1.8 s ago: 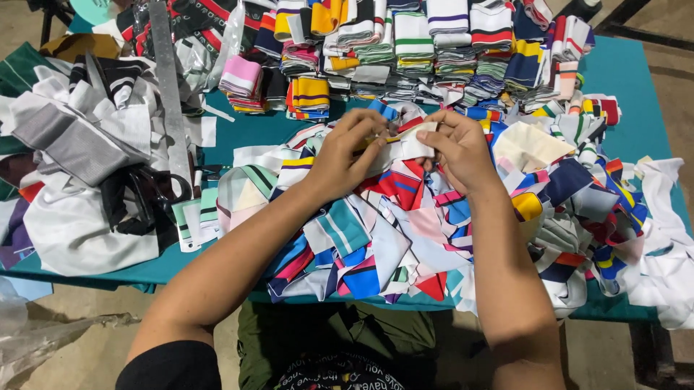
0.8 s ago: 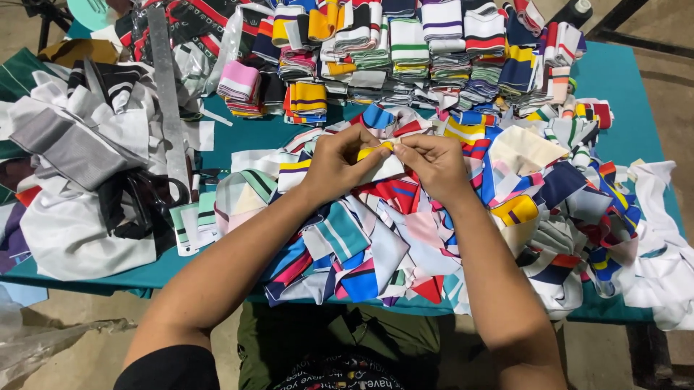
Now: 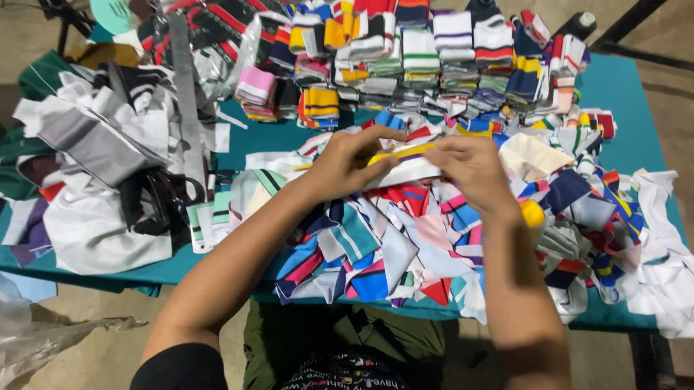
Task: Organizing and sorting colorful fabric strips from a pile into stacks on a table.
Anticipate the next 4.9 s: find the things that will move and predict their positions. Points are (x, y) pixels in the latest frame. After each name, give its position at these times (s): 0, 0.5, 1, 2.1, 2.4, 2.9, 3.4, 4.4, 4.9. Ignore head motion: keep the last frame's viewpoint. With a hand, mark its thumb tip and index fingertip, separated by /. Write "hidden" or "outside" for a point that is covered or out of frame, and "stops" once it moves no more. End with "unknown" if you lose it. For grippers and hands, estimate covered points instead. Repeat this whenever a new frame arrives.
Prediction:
white fabric strip with yellow and purple stripes: (399, 166) (404, 203) (415, 240) (431, 153) (427, 162) (430, 165) (433, 162) (360, 172) (379, 166)
left hand: (395, 158)/(403, 139) (398, 234)/(392, 233) (382, 306)/(387, 276) (365, 153)/(365, 144) (368, 168)/(370, 161) (366, 182)/(370, 173) (363, 168)/(366, 172) (358, 155)/(368, 164) (359, 157)/(359, 157)
right hand: (424, 151)/(422, 154) (466, 197)/(464, 197) (466, 196)/(458, 195) (504, 146)/(508, 145) (507, 142)/(508, 141) (505, 139)/(504, 137) (508, 136)/(506, 137) (365, 178)/(360, 168) (406, 115)/(408, 127)

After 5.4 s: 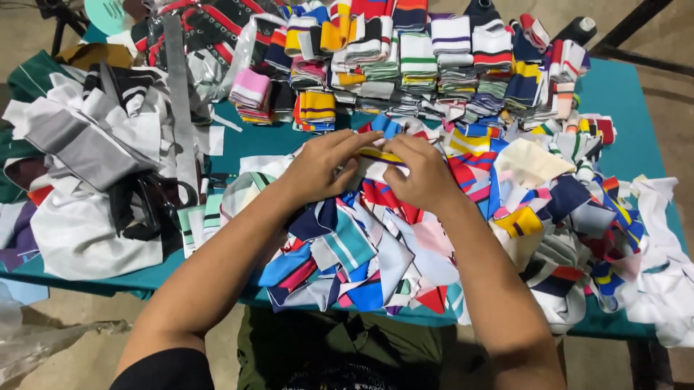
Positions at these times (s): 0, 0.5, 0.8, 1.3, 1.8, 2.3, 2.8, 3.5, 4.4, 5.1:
white fabric strip with yellow and purple stripes: (378, 161) (383, 159) (383, 161) (382, 154) (385, 148) (393, 150) (367, 162) (371, 165) (378, 159) (375, 160)
left hand: (354, 157)/(379, 136) (372, 166)/(382, 150) (370, 165)/(379, 153) (363, 161)/(371, 151) (358, 155)/(366, 139) (367, 172)/(388, 166) (363, 144)/(368, 165) (369, 171)/(374, 164) (370, 167)/(378, 151) (362, 166)/(373, 154)
right hand: (390, 165)/(378, 151) (393, 165)/(386, 155) (397, 162)/(390, 157) (408, 151)/(397, 149) (406, 148)/(397, 143) (414, 139)/(419, 124) (362, 175)/(362, 165) (387, 165)/(386, 163) (390, 169)/(383, 144) (386, 161)/(380, 158)

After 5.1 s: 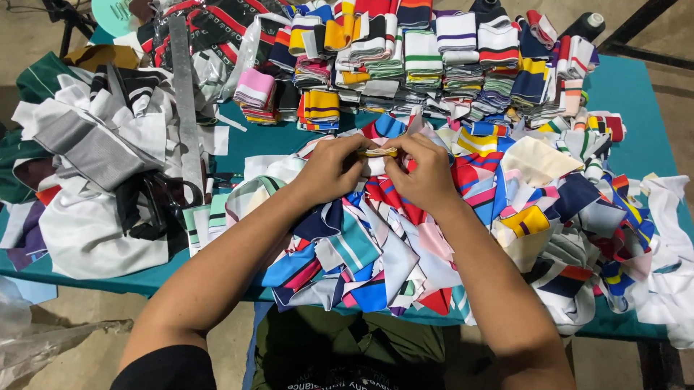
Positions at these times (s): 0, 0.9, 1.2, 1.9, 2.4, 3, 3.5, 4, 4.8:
white fabric strip with yellow and purple stripes: (377, 156) (379, 145) (351, 120) (324, 100) (333, 107) (323, 102) stops
blue and pink fabric strip with pale end: hidden hidden hidden hidden hidden (441, 164) (426, 147) (409, 158) (425, 159)
left hand: (364, 162)/(376, 150) (360, 142)/(371, 134) (328, 115)/(332, 104) (308, 92)/(296, 90) (317, 101)/(326, 96) (409, 166)/(412, 156) (402, 144)/(408, 137) (399, 147)/(398, 144) (422, 165)/(423, 162)
right hand: (389, 157)/(383, 154) (394, 144)/(393, 134) (364, 126)/(367, 113) (330, 100)/(336, 105) (343, 104)/(335, 95) (460, 122)/(463, 126) (448, 151)/(434, 147) (407, 167)/(403, 144) (432, 157)/(423, 148)

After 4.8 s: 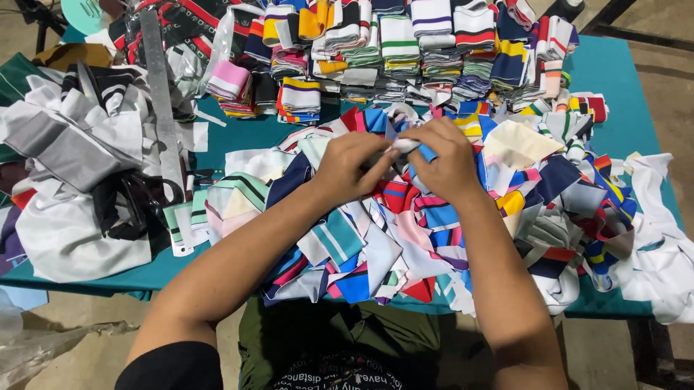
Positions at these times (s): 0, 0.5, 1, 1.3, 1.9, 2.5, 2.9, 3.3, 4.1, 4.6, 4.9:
blue and pink fabric strip with pale end: (401, 147) (425, 132) (381, 114) (383, 153) (314, 119) (340, 128) (408, 141) (374, 154) (340, 139) (370, 162) (361, 157)
left hand: (397, 154)/(398, 150) (389, 148)/(386, 145) (345, 111)/(344, 134) (378, 173)/(365, 175) (303, 114)/(301, 126) (349, 151)/(328, 142) (348, 158)/(350, 149) (332, 140)/(333, 145) (325, 130)/(324, 114) (354, 123)/(357, 124) (345, 98)/(345, 98)
right hand: (410, 146)/(399, 136) (484, 122)/(494, 94) (454, 129)/(446, 119) (409, 148)/(398, 142) (329, 165)/(342, 163) (322, 114)/(325, 105) (454, 109)/(466, 82) (423, 160)/(420, 122) (358, 153)/(368, 172) (411, 148)/(379, 142) (362, 205)/(375, 222)

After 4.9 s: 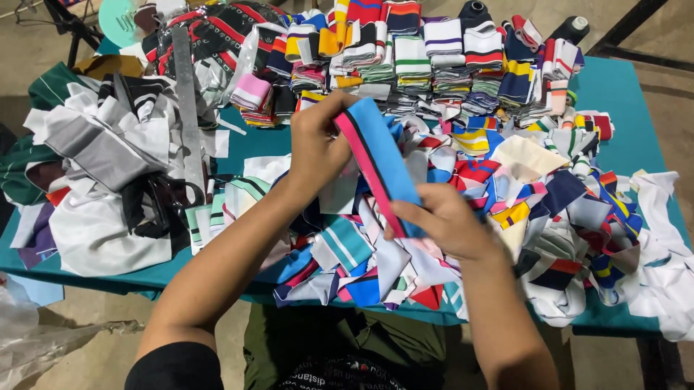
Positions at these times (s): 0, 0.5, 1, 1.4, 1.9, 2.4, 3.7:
blue and pink fabric strip with pale end: (380, 165) (508, 155) (397, 185) (386, 175) (462, 170) (388, 188) (321, 194)
left hand: (366, 110)/(366, 110) (438, 236)/(446, 229) (386, 179)/(395, 146) (338, 122)/(352, 110) (398, 218)/(403, 199) (333, 104)/(355, 110) (294, 213)/(300, 181)
right hand: (380, 209)/(392, 226) (547, 117)/(527, 69) (390, 163)/(382, 153) (416, 218)/(412, 237) (534, 152)/(514, 122) (442, 232)/(432, 230) (365, 195)/(359, 199)

